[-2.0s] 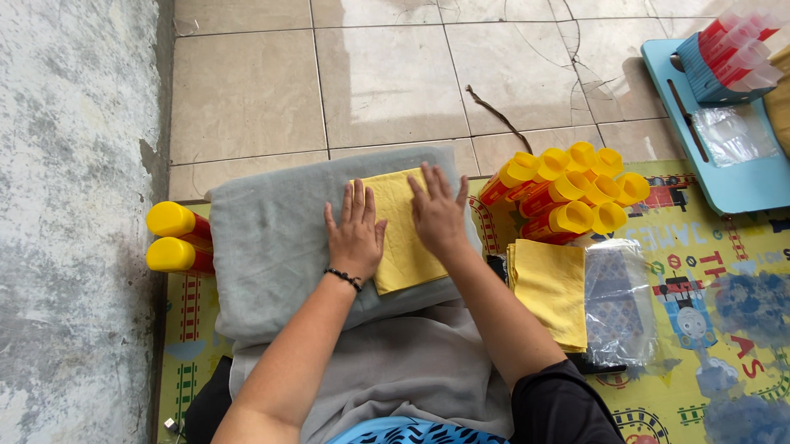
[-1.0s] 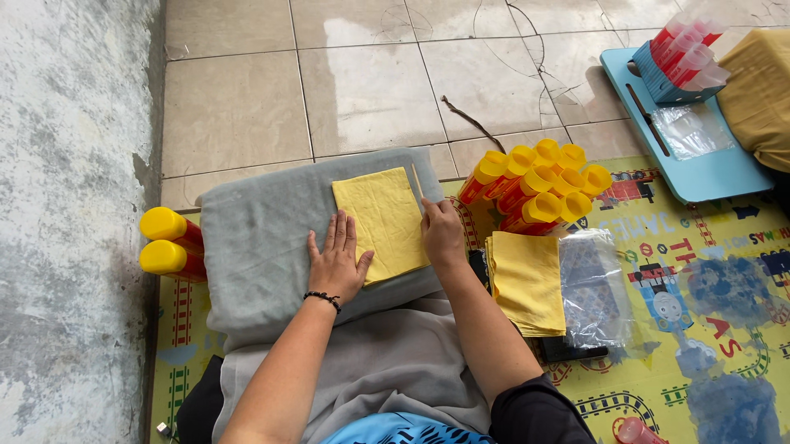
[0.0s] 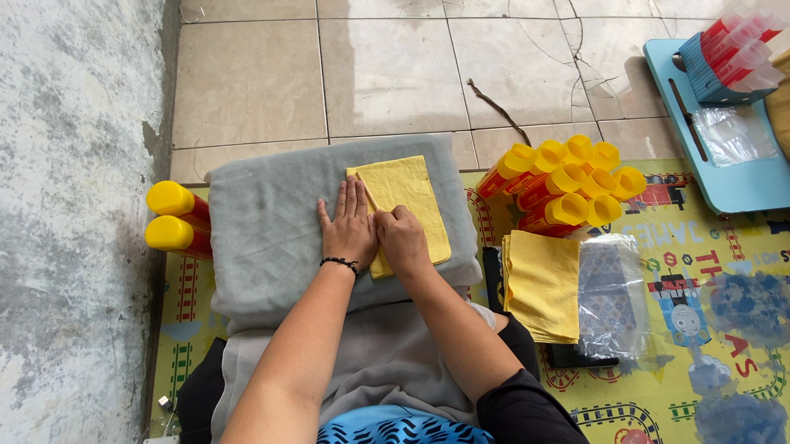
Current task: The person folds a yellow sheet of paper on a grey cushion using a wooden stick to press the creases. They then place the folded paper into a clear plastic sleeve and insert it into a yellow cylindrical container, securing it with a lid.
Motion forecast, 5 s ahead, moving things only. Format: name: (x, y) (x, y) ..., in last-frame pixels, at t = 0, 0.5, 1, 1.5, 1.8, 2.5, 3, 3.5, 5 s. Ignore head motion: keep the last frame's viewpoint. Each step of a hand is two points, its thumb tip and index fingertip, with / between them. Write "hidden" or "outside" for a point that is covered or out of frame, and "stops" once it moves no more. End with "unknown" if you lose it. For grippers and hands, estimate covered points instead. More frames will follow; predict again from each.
thin wooden stick: (373, 206) (415, 190) (426, 190) (375, 209) (408, 201) (434, 184) (379, 199) (417, 189) (410, 206)
left hand: (372, 216)/(361, 183) (371, 217)/(358, 185) (372, 216)/(359, 185) (371, 214)/(361, 184) (372, 215)/(359, 183) (374, 214)/(359, 182) (373, 215)/(360, 183) (372, 216)/(359, 184) (379, 242)/(366, 211)
right hand: (381, 222)/(378, 215) (423, 211)/(421, 201) (431, 211)/(429, 196) (382, 230)/(378, 215) (414, 222)/(412, 209) (437, 211)/(435, 191) (386, 219)/(381, 207) (422, 210)/(418, 196) (420, 226)/(415, 214)

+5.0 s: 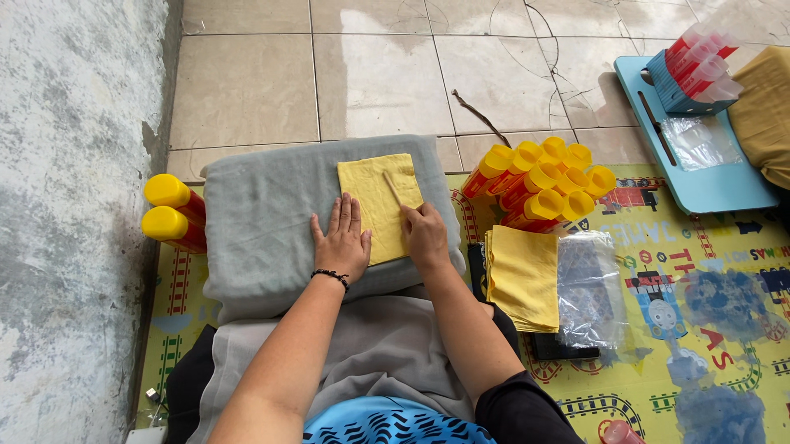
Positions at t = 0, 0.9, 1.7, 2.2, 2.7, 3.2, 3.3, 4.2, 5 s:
thin wooden stick: (397, 200) (425, 191) (432, 197) stops
clear plastic sheet: (590, 290) (590, 290) (590, 290) (590, 290) (590, 290) (588, 281) (590, 283) (601, 285) (449, 216)
left hand: (368, 231)/(356, 203) (369, 233)/(356, 202) (368, 235)/(353, 202) (368, 241)/(352, 201) (461, 263)/(468, 221) (569, 298)/(578, 272) (574, 297)/(581, 272) (591, 297)/(601, 265) (447, 227)/(442, 185)
right hand: (407, 219)/(402, 207) (430, 208)/(426, 196) (374, 233)/(388, 199) (375, 234)/(388, 197) (486, 257)/(502, 226) (575, 311)/(599, 293) (577, 315)/(600, 300) (593, 316)/(618, 310) (461, 254)/(478, 227)

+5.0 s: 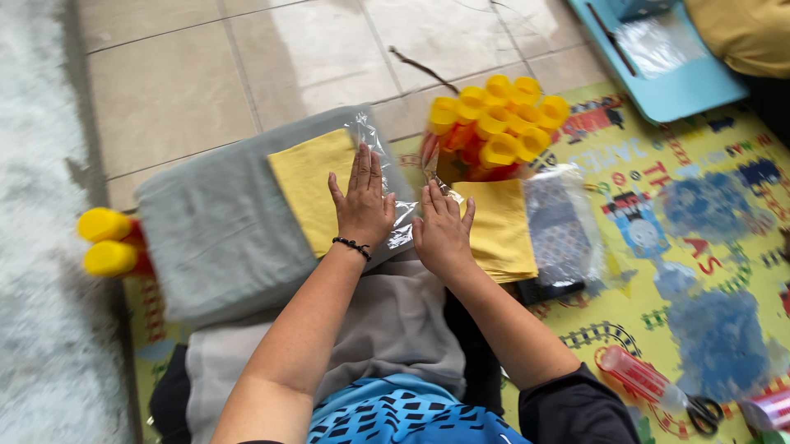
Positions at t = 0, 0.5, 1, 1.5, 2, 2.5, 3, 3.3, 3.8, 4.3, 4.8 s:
yellow cloth sheet: (316, 187) (316, 187) (316, 187) (316, 187) (328, 187) (328, 187) (328, 187) (330, 187) (333, 186) (331, 187) (313, 180)
clear plastic sheet: (395, 185) (250, 223) (234, 219) (241, 216) (233, 216) stops
left hand: (393, 197)/(376, 154) (252, 237)/(228, 196) (273, 234)/(237, 204) (282, 240)/(251, 203) (330, 227)/(291, 198) (334, 229)/(291, 199) (341, 225)/(300, 191) (340, 225)/(309, 197) (339, 220)/(310, 194) (331, 216)/(307, 193) (295, 213)/(281, 184)
right hand: (414, 221)/(426, 190) (282, 257)/(289, 223) (292, 233)/(290, 203) (313, 223)/(315, 188) (357, 199)/(356, 174) (360, 193)/(356, 171) (359, 192)/(354, 169) (359, 188)/(355, 167) (355, 188)/(359, 162) (353, 195)/(363, 174) (343, 195)/(332, 155)

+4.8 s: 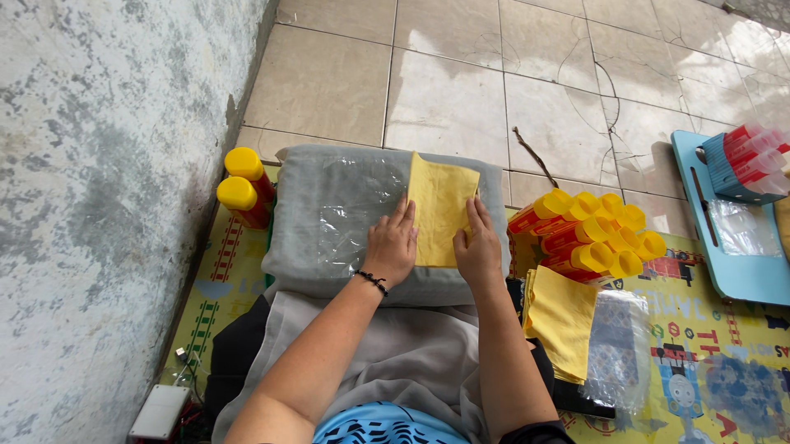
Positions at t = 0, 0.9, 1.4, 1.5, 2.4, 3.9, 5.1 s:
yellow cloth sheet: (442, 211) (377, 220) (411, 220) (410, 221) (413, 221) (416, 223) (419, 214)
thin wooden stick: (487, 224) (487, 224) (487, 224) (487, 224) (487, 224) (388, 210) (450, 202)
clear plastic sheet: (360, 212) (360, 212) (360, 212) (360, 212) (360, 212) (360, 212) (421, 209)
left hand: (414, 231)/(412, 202) (348, 248)/(350, 213) (390, 247)/(385, 214) (391, 247)/(385, 214) (406, 240)/(399, 206) (392, 227)/(389, 201) (401, 213)/(393, 184)
right hand: (462, 235)/(470, 199) (399, 237)/(410, 211) (437, 238)/(444, 215) (437, 238)/(445, 214) (409, 243)/(418, 213) (393, 230)/(393, 223) (452, 222)/(450, 209)

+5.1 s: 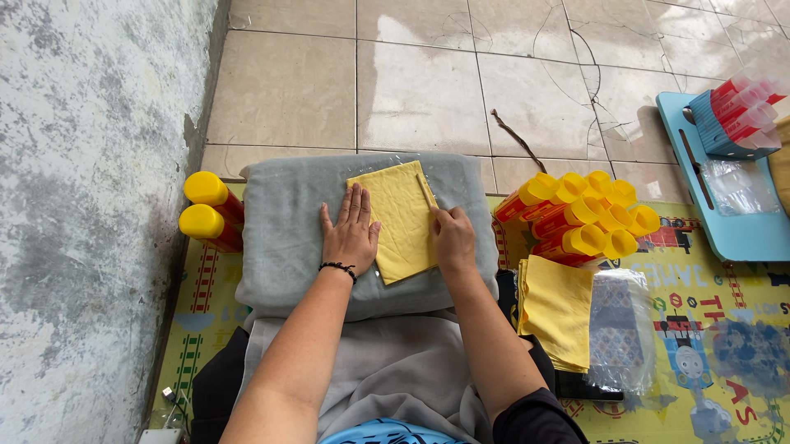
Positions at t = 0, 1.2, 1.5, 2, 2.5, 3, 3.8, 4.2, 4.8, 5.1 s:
yellow cloth sheet: (397, 221) (400, 225) (399, 226) (398, 227) (392, 231) (397, 245) (403, 230) stops
thin wooden stick: (430, 202) (417, 210) (436, 209) (448, 204) (457, 223) stops
clear plastic sheet: (396, 217) (400, 224) (399, 225) (399, 223) (393, 228) (399, 242) stops
left hand: (378, 222)/(367, 192) (404, 239)/(368, 196) (406, 241)/(368, 196) (393, 227)/(369, 185) (390, 309)/(385, 253) (370, 298)/(373, 276) (382, 249)/(372, 221) (414, 297)/(403, 249) (408, 299)/(400, 247) (397, 295)/(387, 247)
right hand: (435, 222)/(431, 210) (426, 233)/(422, 218) (443, 230)/(438, 215) (429, 230)/(422, 213) (405, 310)/(403, 248) (431, 294)/(421, 275) (430, 261)/(436, 261) (431, 264)/(447, 233) (400, 303)/(414, 253) (404, 300)/(410, 256)

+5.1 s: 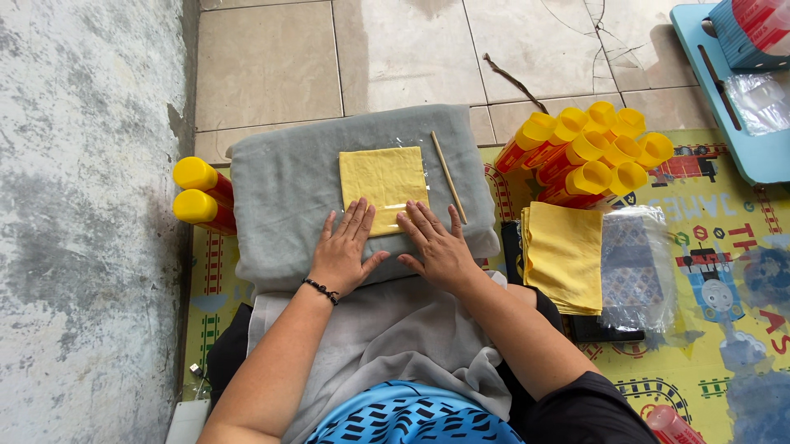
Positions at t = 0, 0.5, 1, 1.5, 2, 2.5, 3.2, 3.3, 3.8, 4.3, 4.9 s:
yellow cloth sheet: (384, 191) (384, 205) (380, 209) (380, 197) (380, 194) (375, 192) (373, 196) (374, 198) (373, 220) (374, 216) (376, 206)
clear plastic sheet: (389, 201) (388, 218) (388, 221) (383, 204) (381, 200) (378, 194) (375, 201) (376, 206) (376, 229) (376, 223) (378, 203)
left hand: (389, 255)/(374, 208) (371, 263)/(369, 229) (365, 258)/(363, 233) (356, 218)/(343, 200) (355, 200)/(336, 190) (391, 236)/(380, 198) (380, 232)/(363, 196) (373, 234)/(362, 199) (362, 259)/(358, 230) (348, 240)/(338, 221) (344, 201)/(318, 179)
right hand: (398, 259)/(399, 215) (409, 256)/(408, 226) (415, 249)/(409, 226) (423, 216)/(423, 202) (420, 197)/(422, 192) (391, 217)/(387, 181) (388, 240)/(383, 201) (391, 237)/(386, 202) (394, 253)/(389, 224) (408, 230)/(405, 219) (407, 201)/(416, 181)

